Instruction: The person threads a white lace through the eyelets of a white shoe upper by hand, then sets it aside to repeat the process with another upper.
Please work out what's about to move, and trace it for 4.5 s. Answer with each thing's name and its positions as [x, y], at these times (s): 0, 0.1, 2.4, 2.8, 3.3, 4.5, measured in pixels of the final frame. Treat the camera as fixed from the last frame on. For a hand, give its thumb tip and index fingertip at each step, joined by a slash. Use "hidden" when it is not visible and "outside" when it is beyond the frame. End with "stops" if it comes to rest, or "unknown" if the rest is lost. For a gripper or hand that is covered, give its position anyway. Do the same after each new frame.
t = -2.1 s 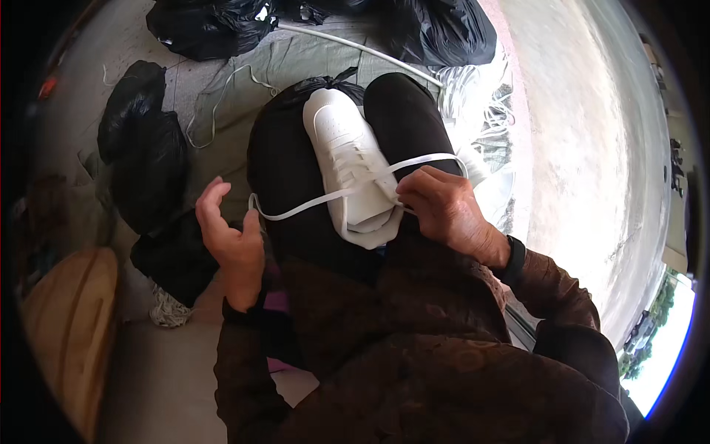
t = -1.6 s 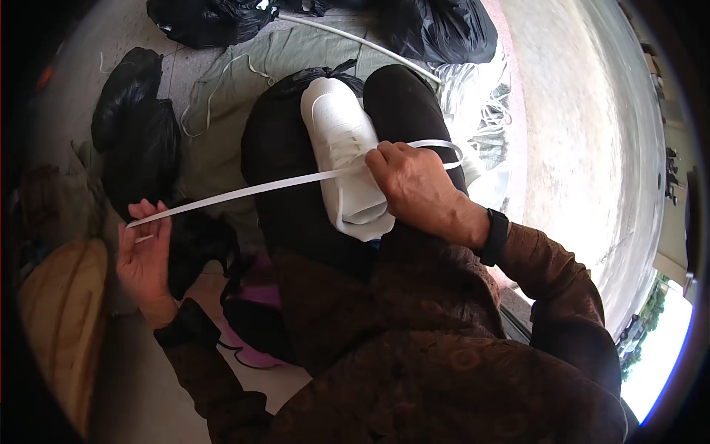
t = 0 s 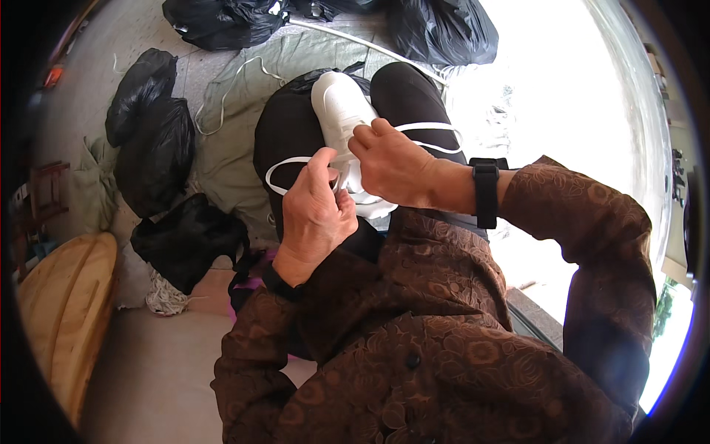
white shoelace: [348, 151] [351, 153] [366, 163] [363, 156] [365, 165] [365, 164]
left hand: [344, 195]/[335, 148] [341, 190]/[333, 149] [356, 171]/[351, 177] [344, 186]/[340, 184] [337, 188]/[319, 206] [338, 198]/[340, 197]
right hand: [383, 179]/[389, 169] [377, 195]/[379, 183] [408, 190]/[424, 187] [387, 165]/[393, 150] [391, 148]/[400, 147] [401, 168]/[398, 158]

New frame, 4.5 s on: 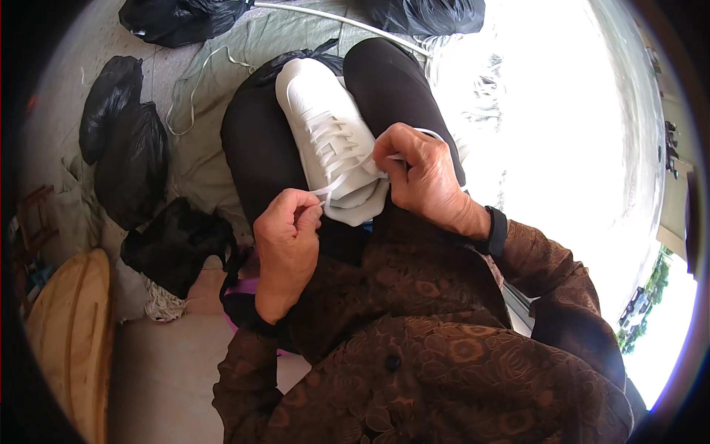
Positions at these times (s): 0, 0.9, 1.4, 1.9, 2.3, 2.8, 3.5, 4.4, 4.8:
white shoelace: [342, 162] [346, 158] [335, 147] [329, 151] [352, 160] [342, 164] [351, 192] [341, 177] [346, 177]
left hand: [315, 203]/[317, 201] [329, 171]/[338, 153] [306, 176]/[296, 148] [324, 193]/[329, 177] [342, 204]/[346, 200] [355, 224]/[340, 205] [371, 243]/[379, 219] [338, 218]/[349, 205] [359, 245]/[344, 244]
right hand: [383, 162]/[379, 151] [379, 169]/[371, 159] [377, 160]/[373, 139] [368, 205]/[362, 193] [390, 207]/[393, 204] [369, 217]/[374, 200] [473, 311]/[444, 284] [355, 257]/[358, 252] [381, 184]/[387, 177]

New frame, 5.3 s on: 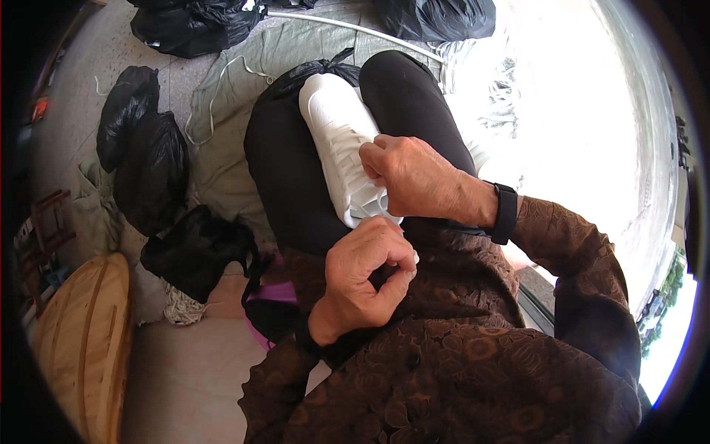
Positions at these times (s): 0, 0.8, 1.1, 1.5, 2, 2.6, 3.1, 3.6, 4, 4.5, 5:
white shoe upper: [346, 150] [354, 151] [348, 152] [356, 153] [364, 150] hidden hidden hidden hidden hidden hidden
white shoelace: [361, 183] [360, 190] [358, 186] [372, 186] [373, 164] hidden hidden hidden hidden hidden hidden
white shoe upper: [498, 179] [498, 179] [498, 179] [498, 179] [503, 170] [352, 173] [351, 152] [329, 159] [307, 168] [315, 161] [318, 162]
left hand: [404, 263]/[404, 264] [387, 281]/[400, 273] [356, 193]/[355, 186] [328, 191]/[319, 180] [347, 199]/[342, 192] [353, 233]/[333, 201] [348, 231]/[319, 200] [334, 235]/[315, 201] [320, 241]/[300, 207] [325, 234]/[304, 203] [326, 234]/[308, 201]
right hand: [386, 189]/[378, 166] [373, 280]/[365, 257] [371, 283]/[379, 266] [439, 214]/[441, 204] [489, 192]/[480, 192] [417, 249]/[397, 232] [392, 247]/[384, 224] [420, 165]/[408, 146] [464, 111]/[463, 109] [476, 109]/[475, 106] [469, 115]/[470, 112]

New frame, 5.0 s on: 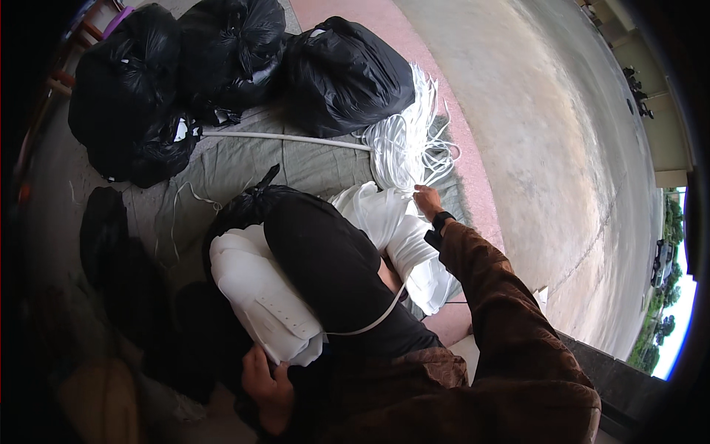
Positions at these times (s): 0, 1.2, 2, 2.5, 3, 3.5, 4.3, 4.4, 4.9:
white shoe upper: [264, 302] [272, 299] [274, 297] [274, 297] [274, 297] [274, 297] [278, 295] stops
white shoelace: [415, 186] [322, 263] [307, 346] [306, 355] [305, 305] [304, 296] [252, 297] [252, 296] [258, 294]
left hand: [282, 364]/[260, 342] [291, 352]/[274, 335] [244, 383]/[246, 348] [211, 382]/[238, 394] [155, 387]/[159, 396] [98, 346]/[99, 341] [248, 312]/[244, 315] [250, 310]/[243, 314] [258, 307]/[242, 310]
right hand: [414, 191]/[414, 186] [313, 328]/[300, 308] [290, 393]/[286, 402] [340, 336]/[335, 328] [396, 264]/[387, 261] [497, 147]/[497, 147] [272, 281]/[273, 281] [275, 280]/[275, 278] [286, 280]/[287, 275]

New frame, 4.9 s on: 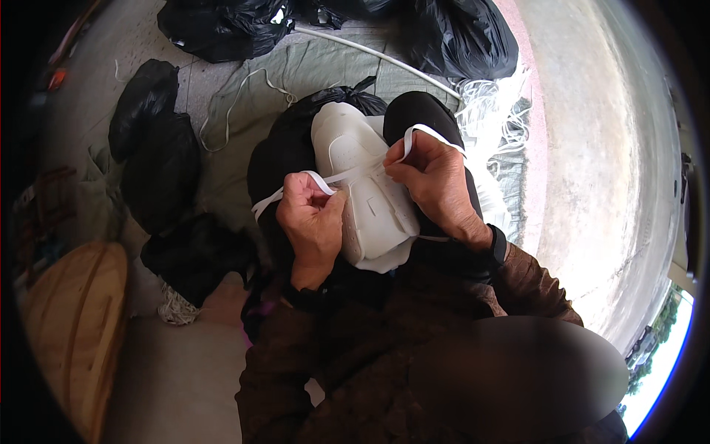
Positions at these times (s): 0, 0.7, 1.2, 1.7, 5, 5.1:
white shoelace: [351, 173] [349, 171] [349, 175] [339, 168] [370, 163] [371, 166]
left hand: [341, 190]/[322, 187] [338, 192]/[322, 191] [361, 222]/[328, 203] [332, 209]/[306, 163] [377, 191]/[365, 183] [374, 190]/[364, 183]
right hand: [390, 167]/[394, 162] [388, 164]/[392, 152] [380, 169]/[388, 159] [359, 206]/[361, 124] [389, 187]/[378, 181] [387, 187]/[376, 182]

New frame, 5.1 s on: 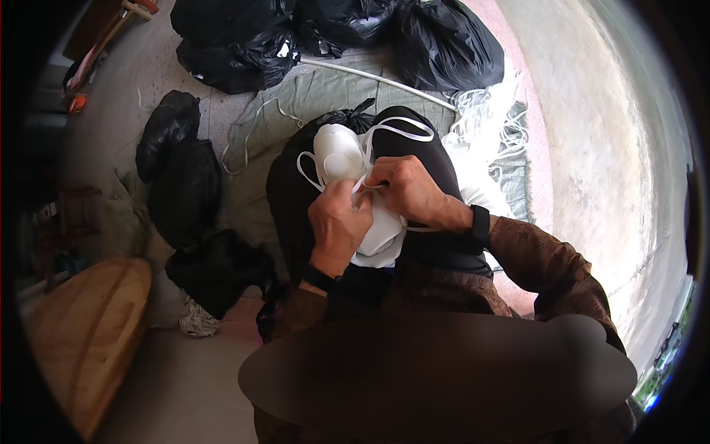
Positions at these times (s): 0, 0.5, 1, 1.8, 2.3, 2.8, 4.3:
white shoe upper: [355, 189] [362, 196] [344, 203] [344, 203] [344, 203] [354, 185] [350, 184]
white shoelace: [363, 172] [355, 180] [339, 193] [379, 127] [358, 184] [353, 190] [349, 196]
left hand: [367, 194]/[357, 187] [342, 208]/[330, 208] [313, 209]/[330, 209] [252, 208]/[258, 202] [206, 250]/[214, 245] [286, 249]/[282, 240] [334, 208]/[329, 206]
right hand: [378, 190]/[367, 185] [375, 193]/[374, 185] [346, 253]/[343, 246] outside [601, 63]/[597, 66] [384, 179]/[382, 174] [376, 191]/[370, 184]

